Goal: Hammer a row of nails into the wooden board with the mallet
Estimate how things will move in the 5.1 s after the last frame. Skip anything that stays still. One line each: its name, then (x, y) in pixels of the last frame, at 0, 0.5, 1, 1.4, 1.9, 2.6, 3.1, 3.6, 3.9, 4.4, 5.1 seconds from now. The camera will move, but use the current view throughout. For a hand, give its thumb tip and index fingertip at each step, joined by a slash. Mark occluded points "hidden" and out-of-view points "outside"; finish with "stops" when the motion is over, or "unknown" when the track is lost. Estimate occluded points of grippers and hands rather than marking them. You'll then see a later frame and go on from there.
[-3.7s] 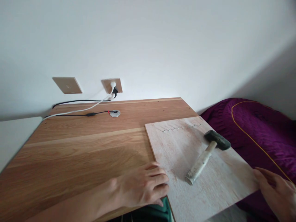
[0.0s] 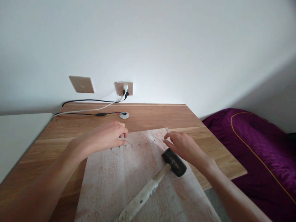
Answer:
small metal nail: (162, 140) (162, 140) (162, 140) (162, 140) (162, 139) (157, 148) (146, 156) (144, 157) (144, 159) stops
small metal nail: (119, 147) hidden hidden hidden hidden hidden hidden (138, 163) (137, 165) stops
left hand: (123, 141)/(124, 142) (117, 143)/(117, 147) (115, 143)/(116, 150) (115, 142)/(116, 151) (117, 143)/(116, 151) (120, 143)/(117, 149) (120, 144)/(116, 151) (138, 161)/(134, 165) (138, 160)/(135, 163) (135, 155)/(133, 159) (123, 144)/(125, 149)
right hand: (165, 139)/(165, 141) (162, 137)/(164, 141) (162, 137)/(164, 141) (161, 138)/(164, 141) (164, 138)/(162, 140) (158, 147)/(156, 148) (148, 157)/(147, 161) (147, 159)/(147, 163) (146, 159)/(148, 165) (147, 155)/(146, 157) (149, 142)/(148, 144)

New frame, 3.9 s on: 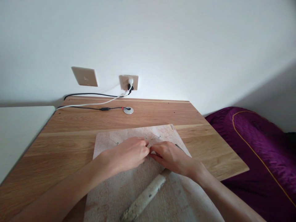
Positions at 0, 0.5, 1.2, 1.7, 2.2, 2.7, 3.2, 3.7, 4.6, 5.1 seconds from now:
small metal nail: hidden hidden (132, 141) (132, 142) (132, 143) (136, 151) (135, 155) stops
small metal nail: (160, 137) (160, 137) (154, 137) (154, 137) (154, 136) (155, 143) (150, 148) (151, 152) stops
small metal nail: (138, 140) (138, 140) (138, 140) (138, 140) (138, 140) (138, 140) (138, 140) (138, 139) (139, 139) (131, 149)
left hand: (144, 155)/(141, 158) (142, 151)/(139, 155) (129, 139)/(131, 144) (128, 137)/(129, 145) (130, 139)/(129, 143) (135, 145)/(131, 150) (135, 147)/(132, 154) (134, 137)/(133, 142) (137, 138)/(136, 141) (131, 145)/(127, 150)
right hand: (152, 155)/(154, 160) (153, 150)/(152, 153) (154, 137)/(154, 139) (155, 136)/(155, 140) (156, 137)/(153, 139) (158, 143)/(155, 146) (154, 148)/(153, 154) (160, 134)/(160, 137) (163, 136)/(160, 137) (162, 146)/(157, 150)

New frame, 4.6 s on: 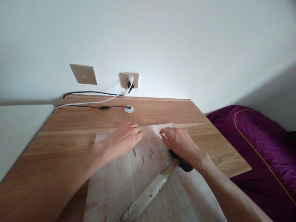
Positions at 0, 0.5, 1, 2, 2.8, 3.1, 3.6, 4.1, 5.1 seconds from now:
small metal nail: (140, 138) (132, 148) (130, 151) (130, 151) hidden hidden hidden hidden hidden
small metal nail: hidden hidden hidden (119, 141) (131, 156) (136, 162) (135, 162) (135, 162) hidden
left hand: (138, 137)/(137, 140) (131, 144)/(127, 150) unknown
right hand: (164, 135)/(161, 136) (163, 145)/(158, 149) (156, 140)/(153, 144) (149, 137)/(149, 142) (151, 138)/(149, 142) (151, 137)/(148, 142) (149, 149)/(147, 154) (177, 145)/(172, 144) (193, 182)/(192, 166)

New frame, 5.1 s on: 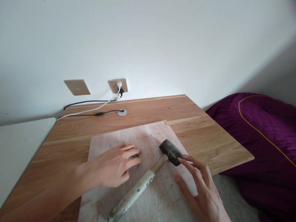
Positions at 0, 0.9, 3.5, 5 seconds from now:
pale wooden board: (138, 173) (138, 173) (70, 183) (127, 175)
left hand: (129, 168)/(142, 164) (128, 155)/(137, 159) unknown
right hand: (180, 175)/(178, 160) (183, 180)/(179, 164) (129, 165)/(127, 172) (175, 168)/(170, 158)

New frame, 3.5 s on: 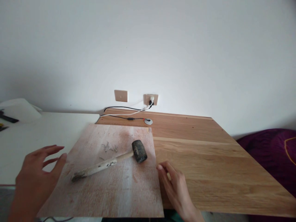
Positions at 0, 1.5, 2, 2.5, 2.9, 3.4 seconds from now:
pale wooden board: (111, 165) (151, 178) (161, 186) (164, 179) stops
black rubber mallet with pale handle: (116, 160) (116, 160) (116, 160) (116, 160) (116, 160) (187, 190)
right hand: (160, 166)/(157, 172) (202, 186)/(196, 175) (227, 197)/(221, 189) unknown

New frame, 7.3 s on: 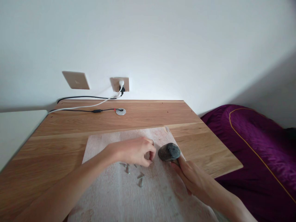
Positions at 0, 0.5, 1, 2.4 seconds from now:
small metal nail: (151, 160) (162, 133) (161, 134) (159, 138)
left hand: (147, 163)/(149, 164) (163, 133)/(165, 133) (163, 137)/(163, 137) (158, 140)/(160, 140)

